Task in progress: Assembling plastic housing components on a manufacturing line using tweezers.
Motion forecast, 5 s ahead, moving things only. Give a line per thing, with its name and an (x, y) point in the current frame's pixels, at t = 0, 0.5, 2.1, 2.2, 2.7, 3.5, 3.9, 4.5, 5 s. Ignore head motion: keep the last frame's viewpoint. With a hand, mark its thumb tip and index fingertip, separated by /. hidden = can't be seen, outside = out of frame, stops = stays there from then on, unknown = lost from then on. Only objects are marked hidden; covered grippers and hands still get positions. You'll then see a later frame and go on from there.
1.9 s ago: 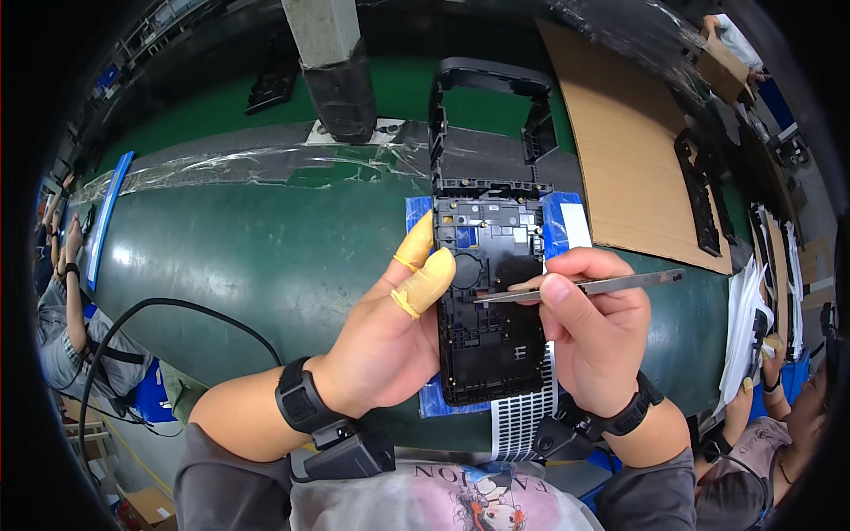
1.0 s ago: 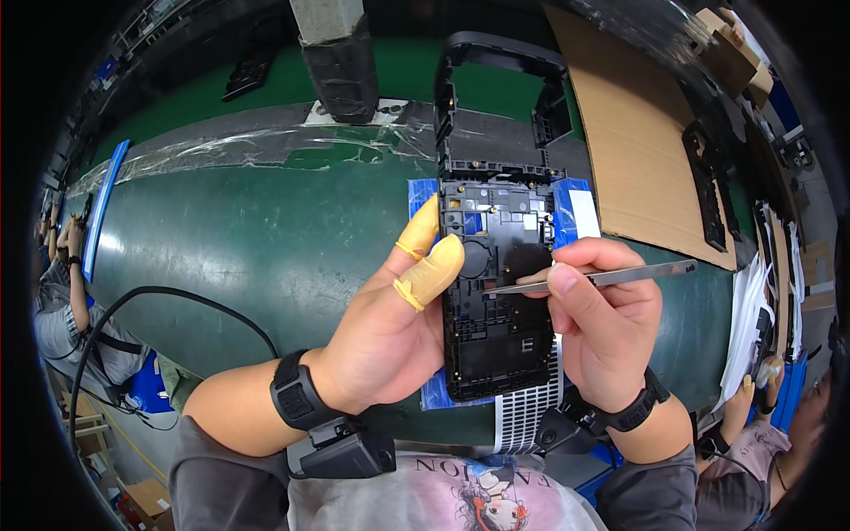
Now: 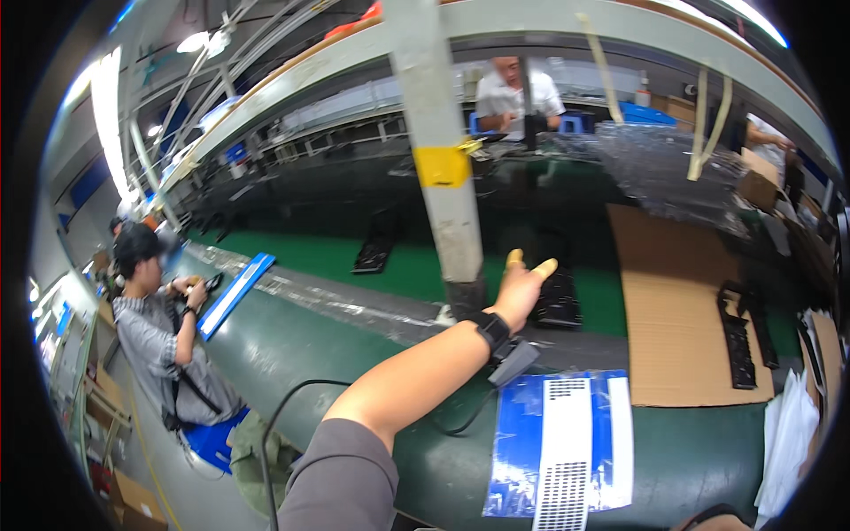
left hand: (552, 270)/(525, 255) (492, 344)/(487, 317) (484, 360)/(483, 333) (481, 360)/(480, 333) (493, 359)/(493, 333) (477, 361)/(482, 340) (482, 364)/(491, 343) (530, 406)/(541, 384) (660, 489)/(669, 482)

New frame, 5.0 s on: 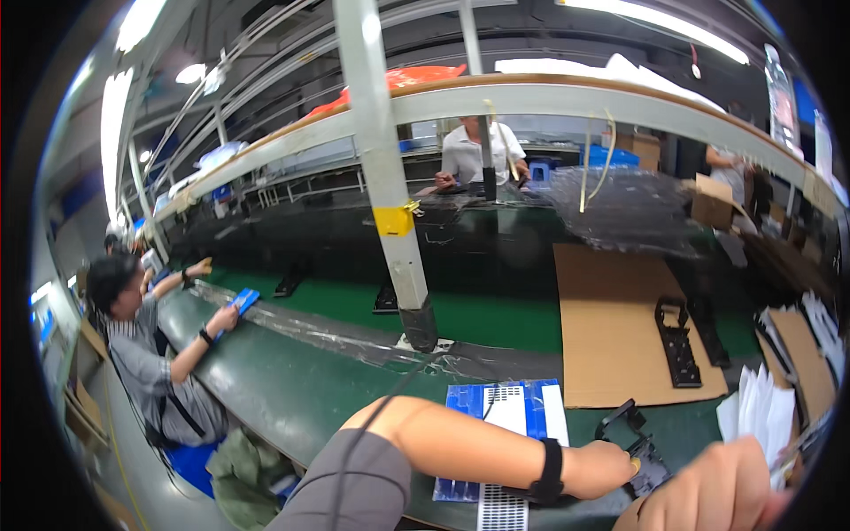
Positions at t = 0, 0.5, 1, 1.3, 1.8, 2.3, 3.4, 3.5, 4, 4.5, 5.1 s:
black plastic housing: (640, 454) (645, 456) (636, 457) (641, 424) (461, 408) (412, 440) (398, 400) (425, 394) (444, 377) (445, 372) (438, 363)
metal tweezers: hidden hidden hidden hidden (782, 470) hidden hidden hidden hidden hidden (552, 360)
left hand: (609, 477)/(618, 471) (626, 455)/(629, 449) (604, 456)/(604, 453) (624, 410)/(611, 408) (429, 380)/(425, 371) (379, 418)/(378, 412) (371, 408)/(370, 401) (400, 385)/(410, 374) (421, 365)/(435, 362) (421, 366)/(438, 356) (411, 360)/(422, 349)

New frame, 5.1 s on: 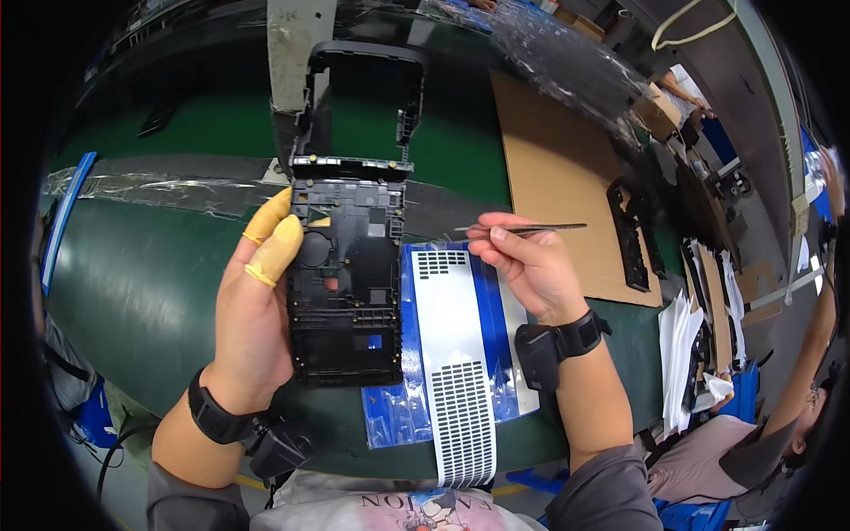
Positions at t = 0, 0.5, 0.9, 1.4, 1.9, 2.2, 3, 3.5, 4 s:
black plastic housing: (349, 226) (349, 226) (353, 232) (361, 239) (363, 242) (367, 245) (372, 260) stops
metal tweezers: (522, 227) (517, 238) (514, 244) (513, 245) (511, 245) (516, 248) (513, 249) stops
left hand: (292, 220)/(310, 191) (294, 219)/(311, 189) (310, 228)/(320, 193) (314, 233)/(330, 198) (315, 235)/(328, 204) (319, 238)/(340, 206) (338, 248)/(351, 225) stops
right hand: (498, 229)/(486, 221) (487, 232)/(480, 242) (486, 241)/(491, 237) (484, 244)/(489, 236) (482, 246)/(487, 235) (492, 242)/(497, 233) (487, 245)/(492, 237) stops

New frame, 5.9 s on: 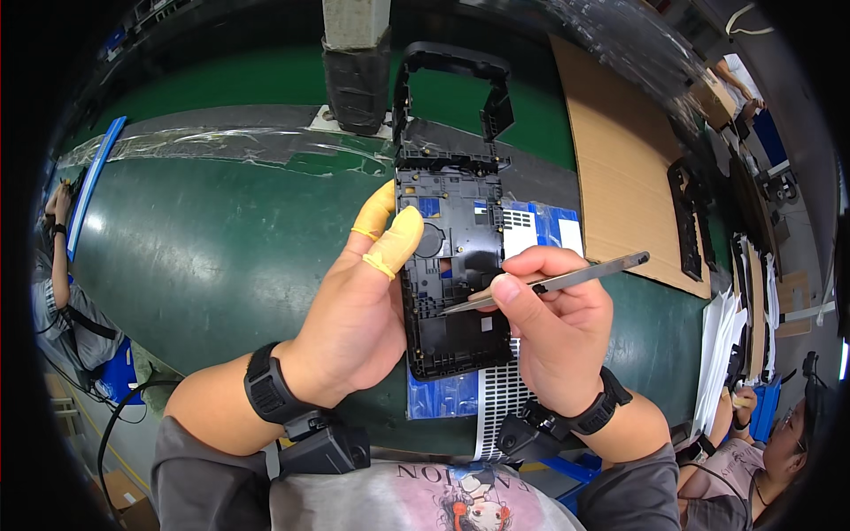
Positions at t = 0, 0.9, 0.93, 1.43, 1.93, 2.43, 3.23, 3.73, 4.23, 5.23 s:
black plastic housing: (450, 223) (460, 215) (461, 215) (427, 179) (449, 212) (451, 210) (434, 207) (434, 219) (451, 228) (468, 243)
metal tweezers: hidden (560, 282) (560, 282) (622, 210) (709, 208) (655, 245) (572, 214) (567, 215) (566, 257) (547, 273)
left hand: (415, 207)/(433, 182) (455, 303)/(424, 179) (454, 308)/(424, 178) (421, 232)/(393, 138) (418, 220)/(431, 165) (418, 232)/(430, 168) (404, 203)/(425, 169) (391, 192)/(428, 183) (411, 207)/(443, 185) (428, 223)/(457, 198)

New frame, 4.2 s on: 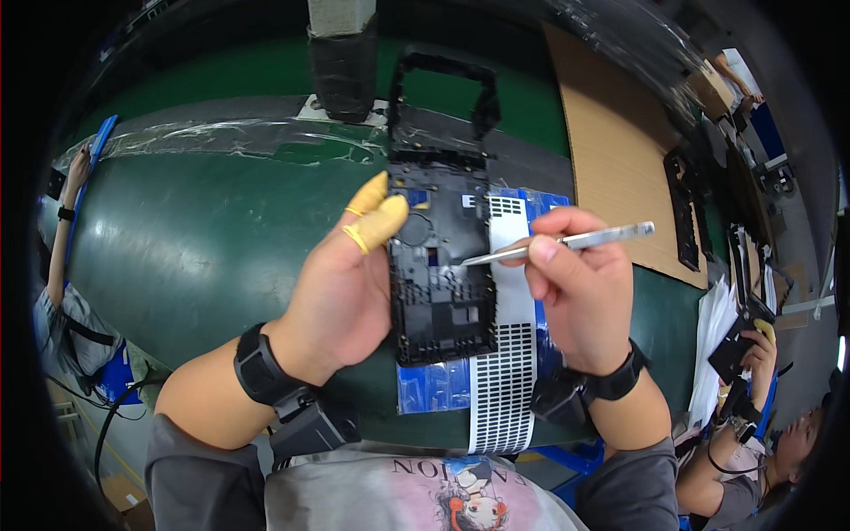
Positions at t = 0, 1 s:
black plastic housing: (441, 215) (458, 230)
metal tweezers: (560, 244) (541, 261)
left hand: (399, 193)/(432, 171) (416, 210)/(447, 184)
right hand: (537, 245)/(534, 222) (520, 263)/(517, 236)

